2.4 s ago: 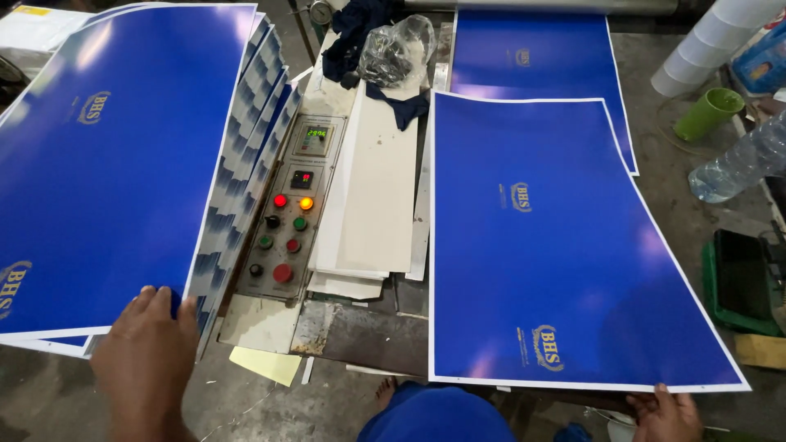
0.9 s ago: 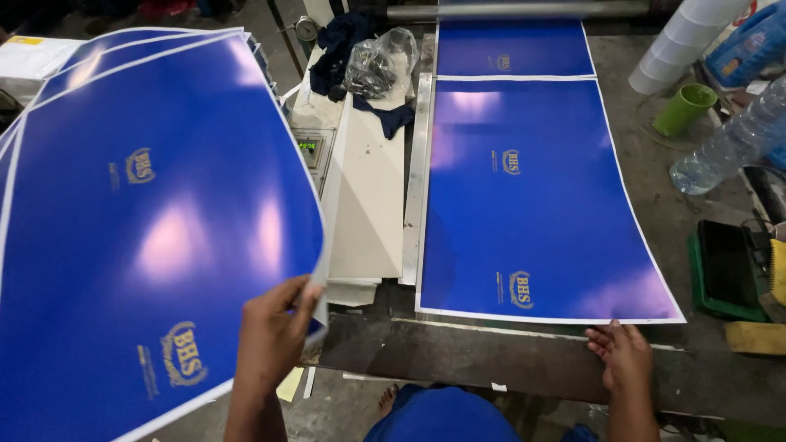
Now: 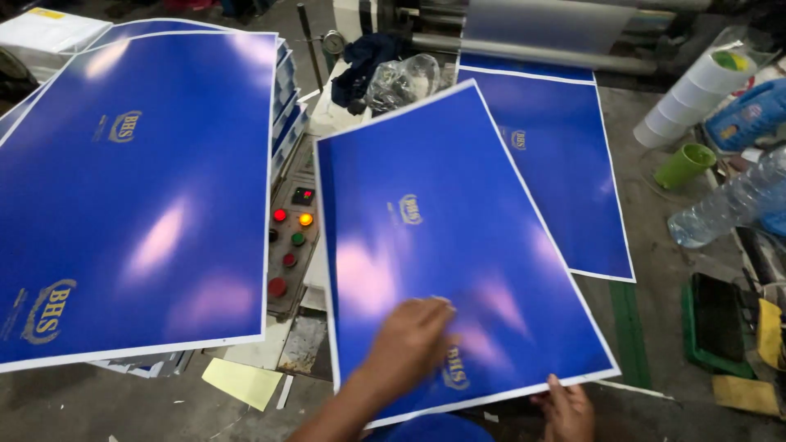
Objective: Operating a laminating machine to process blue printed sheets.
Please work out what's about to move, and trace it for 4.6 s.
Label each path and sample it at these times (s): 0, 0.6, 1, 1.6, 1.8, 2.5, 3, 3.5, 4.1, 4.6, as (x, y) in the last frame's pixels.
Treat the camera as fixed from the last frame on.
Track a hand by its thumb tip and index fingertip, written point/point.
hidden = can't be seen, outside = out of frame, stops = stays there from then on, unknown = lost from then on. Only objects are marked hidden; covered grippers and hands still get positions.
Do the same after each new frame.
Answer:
blue printed sheet: (448, 252) (503, 267) (537, 273) (555, 275) (555, 268) (567, 193) stops
blue printed sheet: (141, 190) (141, 190) (132, 198) (160, 191) (155, 193) (119, 174) (307, 230) (428, 274) (524, 286) (556, 287)
blue printed sheet: hidden hidden hidden hidden hidden (232, 203) (232, 203) (232, 203) (172, 214) (164, 196)
left hand: (453, 341)/(448, 313) (214, 366)/(195, 319) (174, 328)/(171, 313) (186, 320)/(178, 305) (200, 332)/(189, 306) (140, 284)/(141, 286) (455, 335)/(452, 316) (374, 337)/(368, 303) (263, 344)/(252, 306) (186, 285)/(185, 279)
right hand: (549, 377)/(546, 368) (633, 392)/(639, 380) (653, 414)/(658, 404) (643, 440)/(643, 432) (635, 426)/(633, 420) (574, 361)/(573, 352) (472, 345)/(464, 319) (549, 376)/(549, 362) (660, 421)/(663, 403) outside/(692, 426)

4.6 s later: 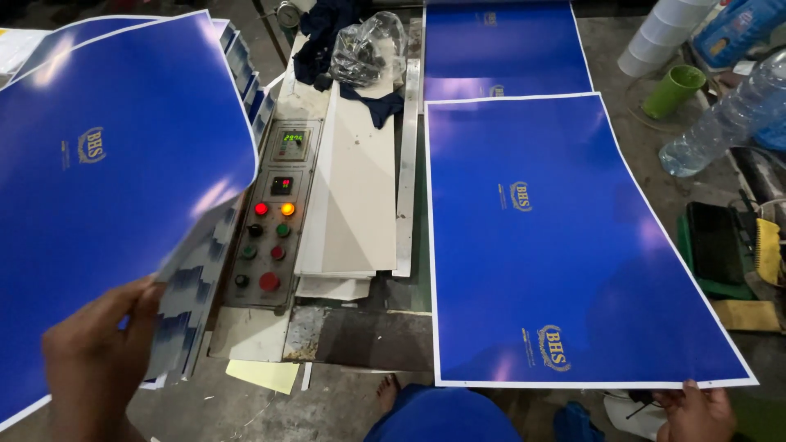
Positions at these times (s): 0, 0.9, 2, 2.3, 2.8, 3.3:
blue printed sheet: (553, 239) (521, 184) (507, 96) stops
blue printed sheet: (111, 203) (93, 203) (312, 205) (415, 241) (529, 226) (552, 234)
blue printed sheet: hidden hidden outside outside (120, 205) (133, 185)
left hand: (158, 293)/(158, 286) (150, 297)/(148, 282) (458, 328)/(448, 303) (384, 311)/(374, 284) (266, 312)/(270, 270) (259, 292)/(252, 270)
right hand: (687, 377)/(695, 360) (620, 314)/(623, 307) (477, 290)/(469, 282) (552, 307)/(555, 291) (661, 339)/(669, 315) (671, 365)/(685, 344)

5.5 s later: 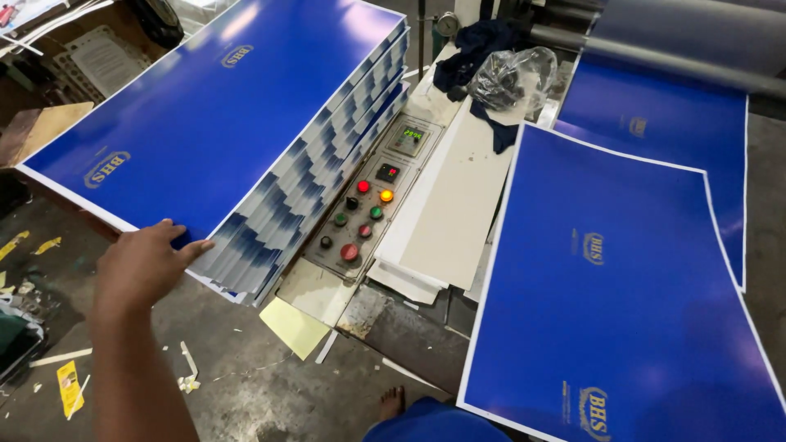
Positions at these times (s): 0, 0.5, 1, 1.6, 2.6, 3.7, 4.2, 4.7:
blue printed sheet: hidden (643, 317) (632, 314) (628, 265) (688, 116) stops
blue printed sheet: (215, 104) (226, 78) (286, 157) (279, 157) (503, 211) (630, 316) (637, 320) (631, 284)
blue printed sheet: hidden (268, 121) (268, 121) (268, 121) (268, 121) (231, 104) (285, 108) (361, 163)
left hand: (210, 244)/(182, 238) (129, 196)/(131, 204) (371, 256)/(360, 256) (379, 255)/(374, 252) (576, 396)/(574, 359) (176, 238)/(165, 240) (263, 237)/(255, 239) (407, 275)/(400, 270)

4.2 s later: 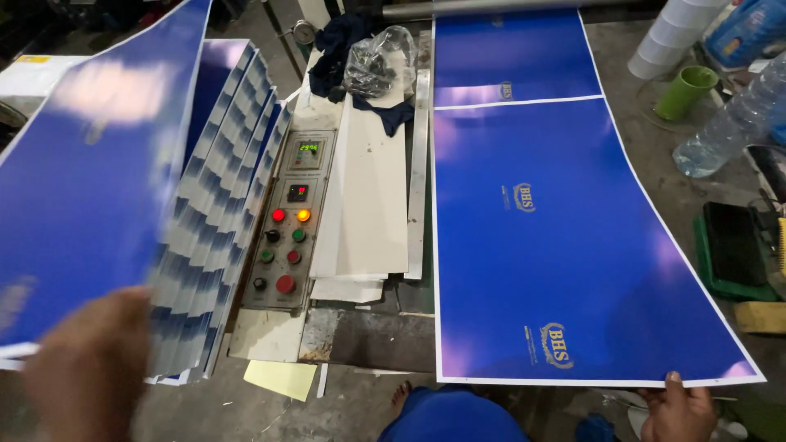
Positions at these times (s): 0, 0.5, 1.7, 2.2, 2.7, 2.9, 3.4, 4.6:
blue printed sheet: (559, 239) (547, 211) (490, 53) stops
blue printed sheet: (92, 184) (168, 219) (447, 239) (505, 239) (544, 238) (556, 238) (549, 228) (499, 49)
blue printed sheet: (209, 92) (209, 92) (209, 92) (209, 92) (46, 175) (75, 180) (178, 231) (377, 238)
left hand: (166, 311)/(161, 316) (330, 288)/(323, 286) (400, 282)/(391, 265) (125, 329)/(77, 345) (8, 320)/(14, 328) (88, 289)/(88, 304) (339, 282)/(333, 284) (513, 321)/(498, 294)
right hand: (672, 373)/(672, 359) (637, 326)/(637, 320) (560, 338)/(558, 331) unknown

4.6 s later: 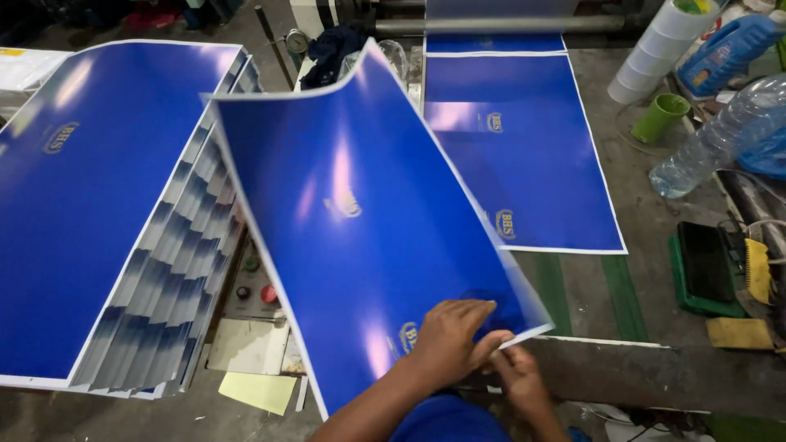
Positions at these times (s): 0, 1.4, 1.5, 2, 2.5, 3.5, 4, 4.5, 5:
blue printed sheet: (368, 246) (550, 251) (548, 247) (537, 245) (522, 201) (473, 77) stops
blue printed sheet: (92, 196) (73, 151) (69, 161) (165, 220) (166, 214) hidden hidden hidden (541, 258)
blue printed sheet: hidden (118, 230) (118, 230) (118, 230) (118, 230) (118, 230) (118, 230) (135, 223) (155, 214)
left hand: (499, 330)/(486, 303) (99, 308)/(92, 326) (99, 308)/(92, 326) (313, 292)/(308, 298) (317, 284)/(312, 281) (218, 275)/(229, 282) (81, 366)/(48, 371) unknown
right hand: (493, 354)/(485, 352) (659, 384)/(662, 370) (658, 384)/(660, 370) (630, 385)/(636, 373) (596, 324)/(592, 321) unknown

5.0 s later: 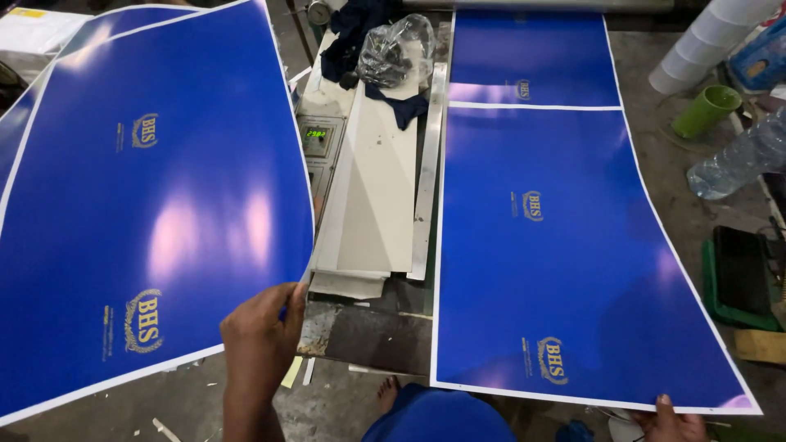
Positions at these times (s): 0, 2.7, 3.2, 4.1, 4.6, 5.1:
blue printed sheet: (559, 252) (519, 56) (519, 56) (519, 56) (519, 56) hidden
blue printed sheet: (160, 203) (538, 247) (552, 246) (587, 163) stops
blue printed sheet: (41, 191) (41, 191) (41, 191) (129, 201) (196, 208) (454, 193)
left hand: (304, 287)/(297, 289) (255, 265)/(240, 267) (114, 298)/(75, 305) unknown
right hand: (661, 394)/(671, 379) (675, 400)/(688, 378) (671, 390)/(683, 374) (609, 294)/(611, 288) (481, 302)/(477, 283) (527, 330)/(520, 331)

